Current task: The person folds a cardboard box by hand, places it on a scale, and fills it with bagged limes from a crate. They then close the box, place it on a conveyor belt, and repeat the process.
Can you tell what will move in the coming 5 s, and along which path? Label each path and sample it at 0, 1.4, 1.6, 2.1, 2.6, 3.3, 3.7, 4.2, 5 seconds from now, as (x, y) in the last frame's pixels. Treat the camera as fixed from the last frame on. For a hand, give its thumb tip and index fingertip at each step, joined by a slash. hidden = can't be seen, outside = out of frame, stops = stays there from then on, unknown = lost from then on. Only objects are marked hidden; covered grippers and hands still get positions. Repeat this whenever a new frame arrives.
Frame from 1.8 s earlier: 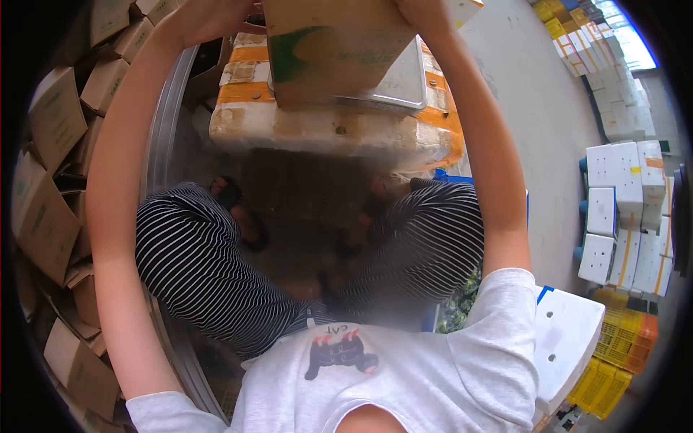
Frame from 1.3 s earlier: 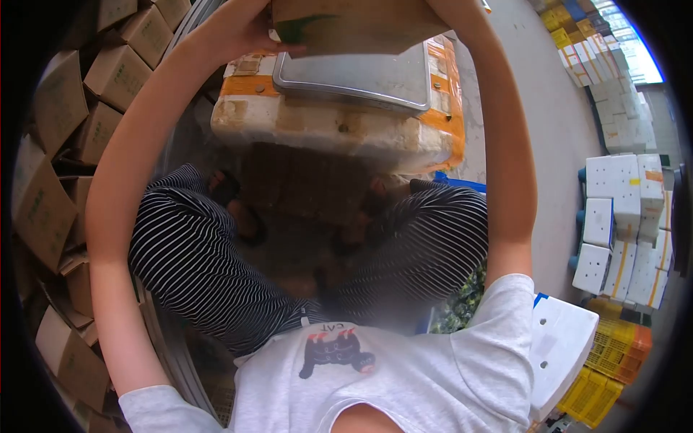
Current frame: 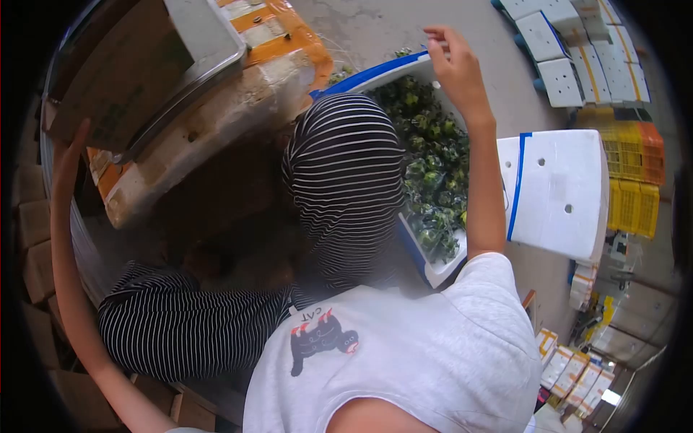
brown cardboard box with green print: (121, 74) (114, 83) (113, 80) (118, 68) (122, 67) (129, 62) (127, 74) (129, 65) (121, 70)
clear bag of limes: hidden (385, 141) (387, 140) (444, 113) (80, 40) hidden hidden hidden hidden
clear bag of limes: hidden hidden hidden hidden hidden hidden (423, 172) (422, 157) (122, 43)
left hand: (85, 122)/(71, 103) (74, 139)/(68, 127) (76, 138)/(70, 125) (88, 131)/(81, 117) (114, 121)/(65, 93) (98, 114)/(89, 93) (94, 127)/(86, 109) (95, 129)/(86, 109) (111, 114)/(61, 93)
right hand: (421, 55)/(429, 29) (377, 157)/(379, 134) (381, 154)/(384, 138) (435, 109)/(435, 103) (70, 63)/(87, 47) (418, 147)/(429, 106) (404, 171)/(412, 155) (419, 154)/(431, 152) (90, 108)/(111, 65)

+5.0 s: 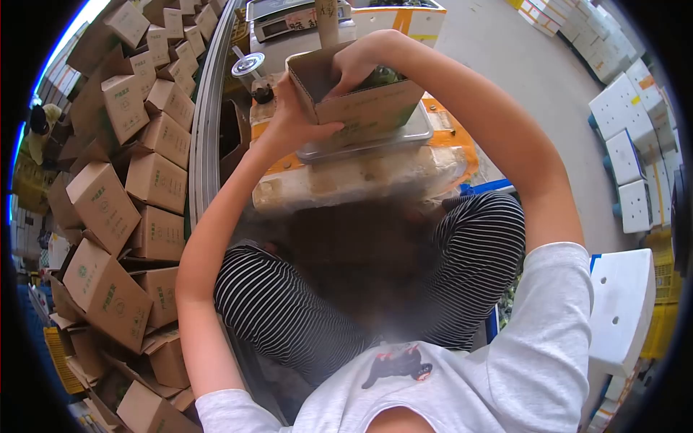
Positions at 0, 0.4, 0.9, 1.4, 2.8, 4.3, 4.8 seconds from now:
clear bag of limes: hidden hidden hidden hidden (536, 269) (370, 89) (370, 89)
left hand: (333, 121)/(297, 67) (334, 120)/(296, 69) (324, 118)/(300, 71) (332, 114)/(289, 61) (322, 147)/(279, 64) (279, 140)/(266, 105) (290, 127)/(280, 104)
right hand: (327, 104)/(343, 82) (540, 159)/(541, 140) (519, 300)/(522, 301) (522, 310)/(528, 307) (520, 303)/(525, 290) (524, 292)/(524, 285) (528, 179)/(529, 162)

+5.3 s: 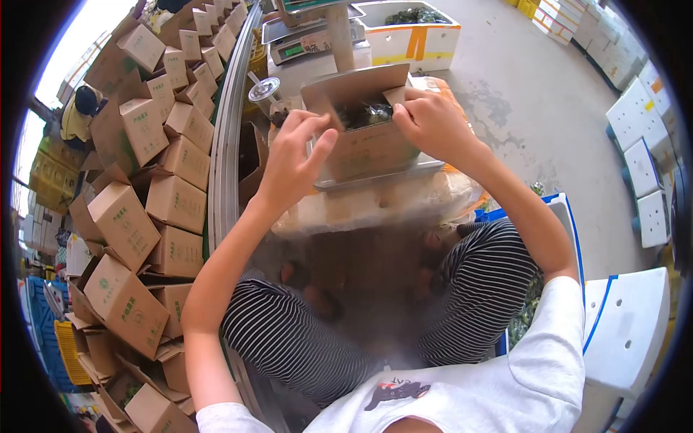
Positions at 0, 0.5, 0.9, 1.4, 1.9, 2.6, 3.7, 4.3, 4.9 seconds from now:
brown cardboard box with green print: (363, 124) (365, 128) (370, 130) (377, 134) (229, 98) hidden outside hidden hidden
brown cardboard box with green print: hidden hidden hidden hidden hidden hidden hidden (351, 279) (380, 287)
left hand: (331, 133)/(327, 123) (340, 107)/(309, 81) (340, 115)/(325, 116) (344, 107)/(333, 122) (181, 120)/(184, 118) unknown
right hand: (397, 106)/(409, 112) (369, 87)/(366, 69) (388, 86)/(393, 88) (404, 82)/(403, 88) (381, 117)/(371, 115) (345, 218)/(330, 226) (356, 238)/(340, 246) (389, 282)/(387, 273) (349, 228)/(347, 220)

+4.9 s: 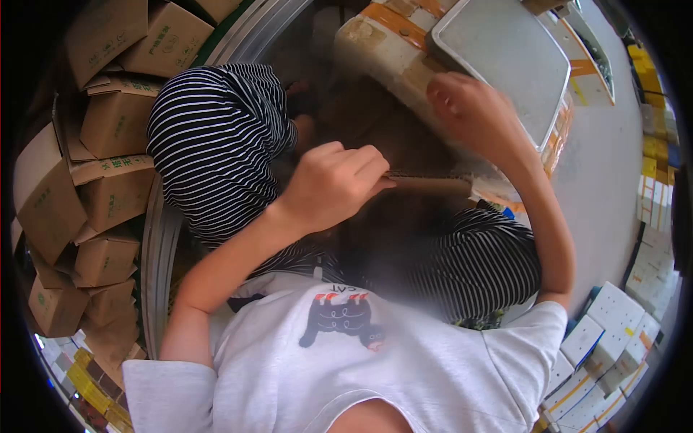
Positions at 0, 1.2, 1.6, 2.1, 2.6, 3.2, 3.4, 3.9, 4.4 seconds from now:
brown cardboard box with green print: (417, 186) (546, 106) (556, 52) (555, 52) (534, 50) (555, 52) (594, 45) (551, 51) (567, 61)
left hand: (379, 181)/(376, 169) (603, 47)/(575, 36) outside (590, 64)/(588, 66) (599, 8)/outside (566, 6)/outside (571, 40)/outside (467, 41)/(523, 36) (507, 53)/outside
right hand: (445, 104)/(447, 96) (610, 80)/(593, 69) (623, 100)/(617, 94) (631, 89)/(630, 67) (599, 53)/(596, 61) (610, 75)/(603, 62) (644, 103)/(645, 80) (590, 65)/(594, 47) (609, 106)/(626, 97)

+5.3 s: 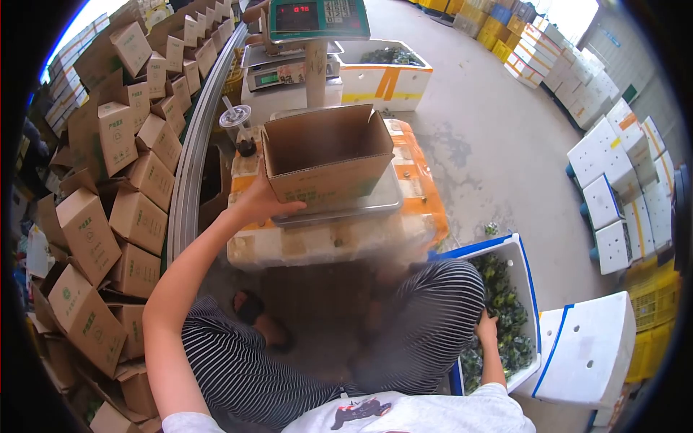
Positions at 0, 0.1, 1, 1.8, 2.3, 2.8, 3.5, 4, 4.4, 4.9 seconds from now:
clear bag of limes: (484, 314) (484, 315) (463, 141) (369, 153) (321, 162) (321, 162) (321, 162) hidden hidden hidden
left hand: (299, 211)/(293, 166) (299, 208)/(290, 158) (302, 203)/(283, 143) (302, 203)/(277, 144) (300, 215)/(283, 154) (295, 223)/(289, 180) (300, 212)/(296, 184) (300, 206)/(284, 149) (307, 205)/(275, 146) (304, 207)/(278, 141)
right hand: (478, 325)/(486, 307) (479, 325)/(485, 306) (471, 163)/(469, 114) (367, 45)/(357, 25) (369, 50)/(356, 26) (368, 53)/(356, 27) (373, 46)/(375, 33) (474, 186)/(478, 182) (382, 315)/(383, 313) (375, 324)/(371, 320)

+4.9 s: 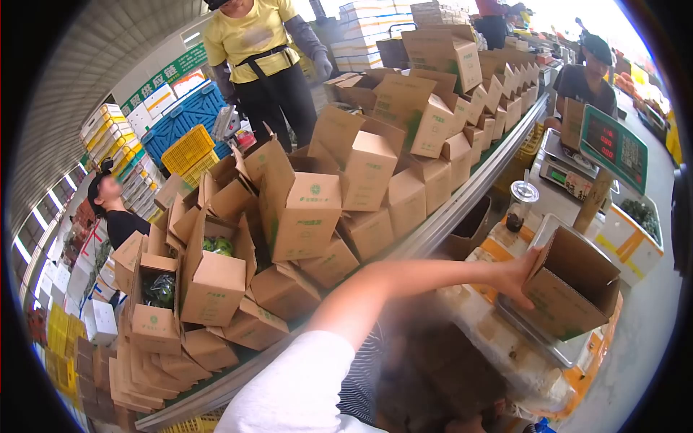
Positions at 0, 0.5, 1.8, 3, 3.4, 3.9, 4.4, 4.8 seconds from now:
clear bag of limes: hidden hidden hidden hidden outside (644, 258) (583, 265) hidden
left hand: (525, 309)/(549, 245) (525, 311)/(542, 244) (529, 306)/(551, 245) (535, 243)/(548, 225) (530, 243)/(545, 223) (536, 285)/(547, 234) (527, 300)/(547, 238) (533, 290)/(548, 234)
right hand: (451, 427)/(452, 422) (452, 422)/(457, 413) (575, 261)/(578, 265) (450, 424)/(451, 419) outside (655, 277)/(656, 268) (601, 256)/(600, 221) (622, 257)/(639, 201)

